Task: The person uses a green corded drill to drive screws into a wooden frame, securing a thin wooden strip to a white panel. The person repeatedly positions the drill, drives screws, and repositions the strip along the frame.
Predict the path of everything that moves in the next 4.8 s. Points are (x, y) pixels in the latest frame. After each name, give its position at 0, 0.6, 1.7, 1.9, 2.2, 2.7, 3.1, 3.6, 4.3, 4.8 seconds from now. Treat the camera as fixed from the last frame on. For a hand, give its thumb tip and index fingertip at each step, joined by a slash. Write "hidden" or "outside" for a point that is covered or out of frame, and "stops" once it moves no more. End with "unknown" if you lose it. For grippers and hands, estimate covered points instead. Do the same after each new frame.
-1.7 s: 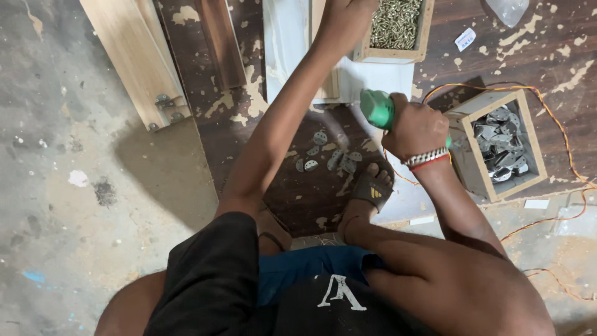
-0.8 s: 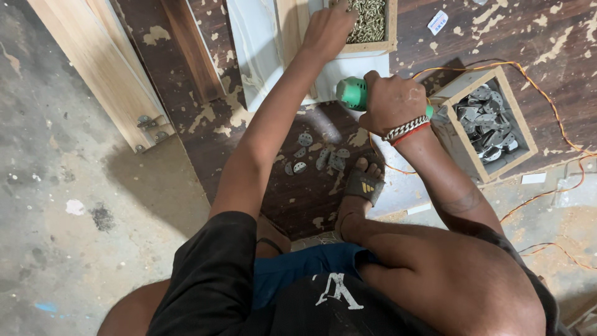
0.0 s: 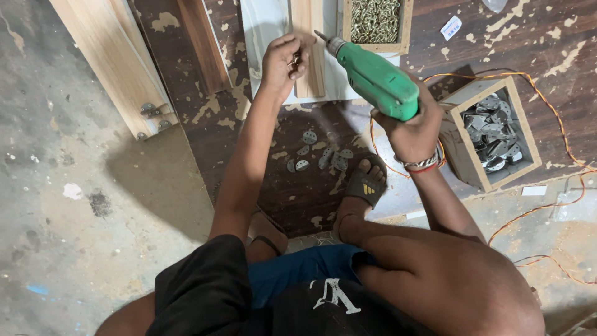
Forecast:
green corded drill: (377, 80) (368, 92) (373, 91) (371, 96) (368, 92) (385, 88) (380, 92) (380, 90) (380, 95) (379, 96)
light wooden strip: (307, 37) (307, 37) (307, 37) (307, 37) (307, 37) (307, 37) (307, 37) (316, 51) (319, 62) (319, 62)
half-round metal bracket: hidden hidden hidden hidden hidden (311, 81) (309, 84) (315, 89) (323, 94) (318, 96)
small brass screw: hidden (306, 52) hidden hidden (298, 47) (317, 36) (315, 44) (314, 43) (313, 51) (316, 55)
left hand: (299, 40)/(307, 42) (304, 52)/(307, 48) (336, 141)/(337, 140) (340, 151)/(338, 143) (354, 155)/(356, 150) (301, 89)/(308, 86) (310, 106)/(297, 72) (321, 95)/(320, 78) (318, 100)/(320, 95) (318, 99)/(313, 95)
right hand: (373, 113)/(396, 73) (368, 123)/(385, 86) (381, 123)/(393, 85) (378, 124)/(389, 89) (375, 123)/(388, 85) (385, 122)/(403, 82) (382, 124)/(398, 85) stops

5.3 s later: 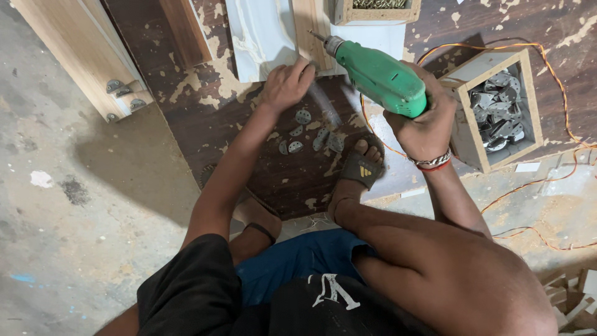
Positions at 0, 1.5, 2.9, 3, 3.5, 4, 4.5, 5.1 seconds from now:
green corded drill: (379, 77) (369, 87) (345, 79) (345, 80) (351, 67) (363, 71) (366, 74) (372, 76)
small brass screw: (311, 33) (313, 67) hidden hidden hidden hidden hidden hidden
left hand: (309, 70)/(308, 66) (320, 72)/(309, 72) (305, 82)/(311, 68) (307, 80)/(311, 68) (315, 66)/(312, 64) (305, 68)/(308, 65) (289, 40)/(299, 36) (293, 22)/(299, 30)
right hand: (388, 106)/(401, 67) (394, 108)/(386, 71) (363, 86)/(360, 54) (363, 80)/(357, 44) (375, 85)/(363, 34) (377, 92)/(378, 47) (371, 103)/(390, 55) (375, 107)/(397, 61)

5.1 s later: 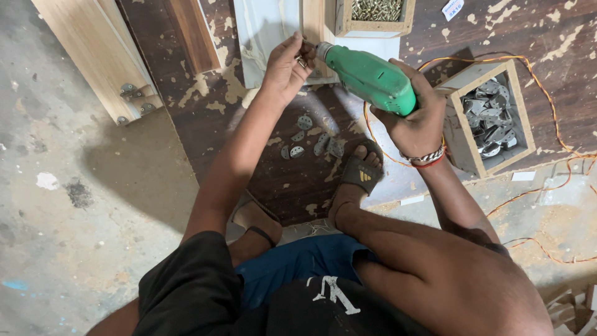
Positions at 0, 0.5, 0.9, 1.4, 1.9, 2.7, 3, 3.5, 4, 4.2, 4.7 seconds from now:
green corded drill: (369, 78) (351, 92) (383, 74) (364, 89) (358, 88) (344, 82) (345, 65) (340, 74) (339, 77) (351, 74) (370, 75)
small brass screw: (304, 39) (301, 42) (302, 37) (311, 75) (308, 73) hidden hidden hidden hidden hidden hidden
left hand: (296, 34)/(302, 42) (293, 34)/(297, 43) (304, 47)/(303, 52) (316, 79)/(306, 73) (315, 81)/(304, 80) (319, 82)/(305, 80) (323, 83)/(308, 79) (320, 81)/(308, 80) (319, 81)/(307, 81) (321, 79)/(307, 78) (314, 82)/(303, 81)
right hand: (373, 108)/(392, 64) (379, 114)/(373, 72) (388, 100)/(400, 64) (387, 108)/(382, 74) (381, 106)/(374, 72) (366, 104)/(363, 66) (372, 78)/(360, 45) (362, 96)/(356, 56) (360, 61)/(347, 30) (376, 87)/(362, 42) (394, 97)/(384, 57)

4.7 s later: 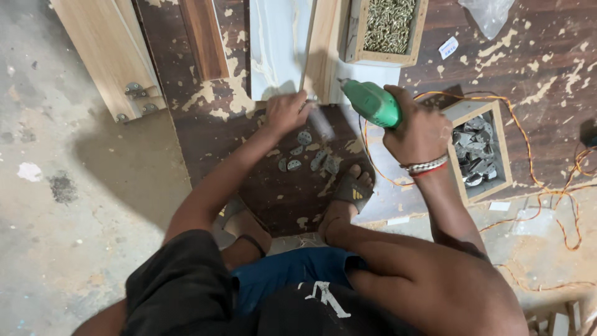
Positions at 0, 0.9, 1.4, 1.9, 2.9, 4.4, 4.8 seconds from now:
green corded drill: (372, 103) (356, 98) (352, 99) (350, 101) (347, 108) (352, 111) (368, 114)
light wooden strip: (323, 50) (282, 35) (156, 40) (167, 31) stops
wooden strip with one dark brown face: (205, 39) (205, 39) (205, 39) (205, 39) (213, 7) (332, 47) (337, 64)
half-round metal bracket: (312, 98) hidden hidden (175, 67) stops
left hand: (316, 101)/(305, 99) (278, 74)/(272, 75) (174, 54)/(170, 67) (232, 50)/(189, 51) (241, 54)/(215, 54) (314, 86)/(296, 93) (307, 87)/(298, 93)
right hand: (393, 125)/(387, 88) (373, 116)/(369, 82) (371, 115)/(367, 85) (370, 115)/(365, 89) (366, 123)/(361, 94) (372, 135)/(369, 98) (384, 137)/(384, 102)

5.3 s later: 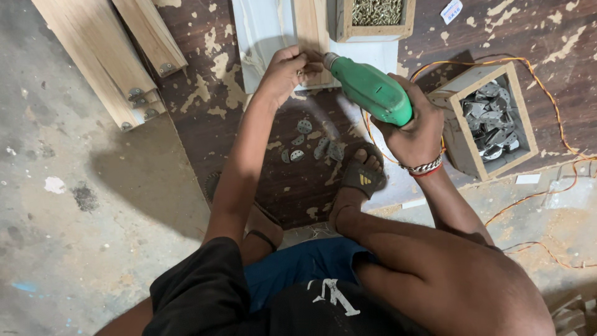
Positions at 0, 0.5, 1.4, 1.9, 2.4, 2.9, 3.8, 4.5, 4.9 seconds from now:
green corded drill: (370, 89) (368, 92) (379, 86) (376, 91) (384, 85) (395, 78) (388, 82) (383, 85) (383, 95)
half-round metal bracket: hidden hidden hidden hidden (336, 134) (326, 77) (320, 82) stops
small brass screw: hidden (308, 47) (316, 36) (309, 43) (319, 34) (329, 16) (324, 25) (321, 36) (330, 65)
left hand: (307, 56)/(316, 55) (303, 46)/(307, 48) (314, 81)/(323, 78) (326, 151)/(330, 140) (334, 125)/(329, 122) (320, 80)/(325, 70) (317, 85)/(316, 82) stops
right hand: (373, 117)/(391, 77) (371, 118)/(391, 80) (379, 113)/(403, 76) (378, 113)/(398, 78) (383, 112)/(410, 74) (389, 109)/(423, 71) (385, 111)/(414, 74) (384, 111)/(405, 73) (390, 113)/(400, 77)

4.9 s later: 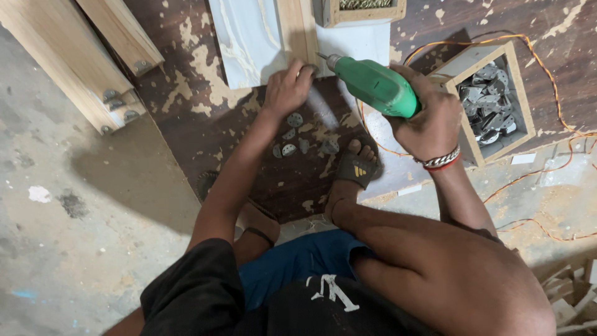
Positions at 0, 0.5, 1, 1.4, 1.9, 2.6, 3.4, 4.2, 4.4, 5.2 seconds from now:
green corded drill: (376, 86) (371, 89) (366, 89) (369, 88) (352, 82) (340, 85) (373, 91) (376, 86) (375, 87) (383, 80)
small brass screw: (319, 55) (312, 67) (311, 69) hidden hidden hidden hidden hidden hidden hidden
small brass screw: hidden hidden hidden hidden hidden hidden hidden (300, 41) (299, 42) (316, 44)
left hand: (309, 74)/(309, 71) (311, 75)/(307, 77) (312, 77)/(310, 73) (313, 77)/(309, 76) (313, 78)/(310, 72) (313, 74)/(313, 69) (282, 50)/(283, 47) (294, 39)/(297, 39) (293, 40)/(297, 42) (307, 80)/(302, 71)
right hand: (384, 105)/(394, 66) (381, 109)/(386, 71) (377, 108)/(381, 71) (381, 106)/(383, 70) (371, 108)/(371, 65) (359, 92)/(344, 37) (386, 108)/(388, 72) (380, 112)/(396, 71) (379, 114)/(396, 71) (387, 110)/(405, 70)

